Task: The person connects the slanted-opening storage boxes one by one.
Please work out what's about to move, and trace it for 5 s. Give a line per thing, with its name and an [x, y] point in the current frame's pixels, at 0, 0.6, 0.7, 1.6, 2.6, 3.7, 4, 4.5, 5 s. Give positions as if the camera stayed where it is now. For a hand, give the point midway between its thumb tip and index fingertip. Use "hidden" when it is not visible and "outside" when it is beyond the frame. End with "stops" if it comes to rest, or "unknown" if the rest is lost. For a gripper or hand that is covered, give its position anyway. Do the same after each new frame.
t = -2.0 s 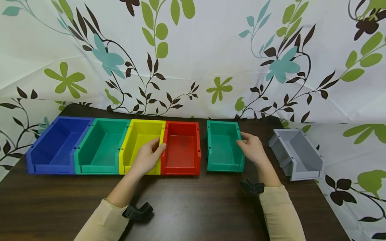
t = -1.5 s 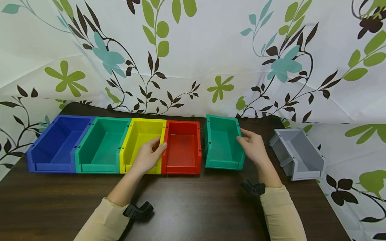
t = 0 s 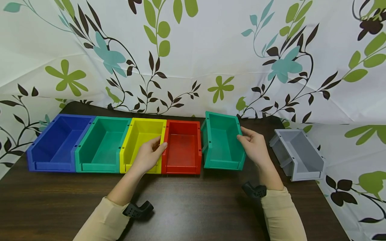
right hand: [239, 131] [238, 131] [238, 131] [228, 131] [203, 144] [202, 146] [201, 148] [200, 149] [199, 151]

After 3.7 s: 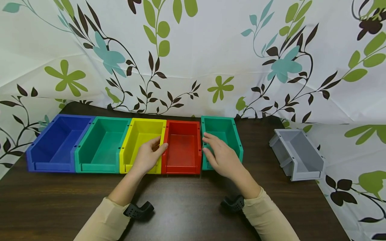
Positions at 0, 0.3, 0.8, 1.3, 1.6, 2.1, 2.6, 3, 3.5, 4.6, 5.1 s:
row of connected blue, green, yellow and red storage boxes: [116, 145] [116, 145] [116, 145] [116, 145] [116, 145] [116, 146] [107, 144] [99, 143] [94, 143] [89, 142] [89, 142]
green storage box: [221, 143] [220, 145] [219, 145] [218, 147] [218, 147] [218, 148] [210, 148] [203, 146] [199, 145] [194, 145] [194, 145]
gray storage box: [298, 155] [298, 155] [298, 155] [298, 155] [298, 155] [298, 155] [298, 155] [295, 154] [282, 151] [238, 144] [236, 143]
right hand: [202, 146] [201, 148] [200, 149] [199, 151] [198, 153] [202, 149] [261, 127] [311, 137] [300, 143] [253, 137] [251, 135]

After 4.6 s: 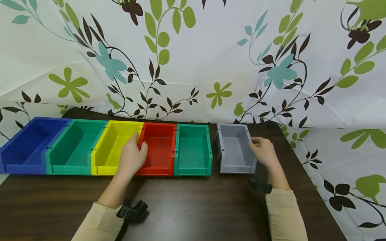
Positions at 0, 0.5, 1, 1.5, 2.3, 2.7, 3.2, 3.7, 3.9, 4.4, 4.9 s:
left hand: [136, 138] [162, 143] [175, 154] [175, 154] unknown
right hand: [251, 141] [249, 139] [249, 137] [249, 136] [248, 136] [248, 137] [247, 136] [247, 135] [246, 135] [234, 134] [216, 146]

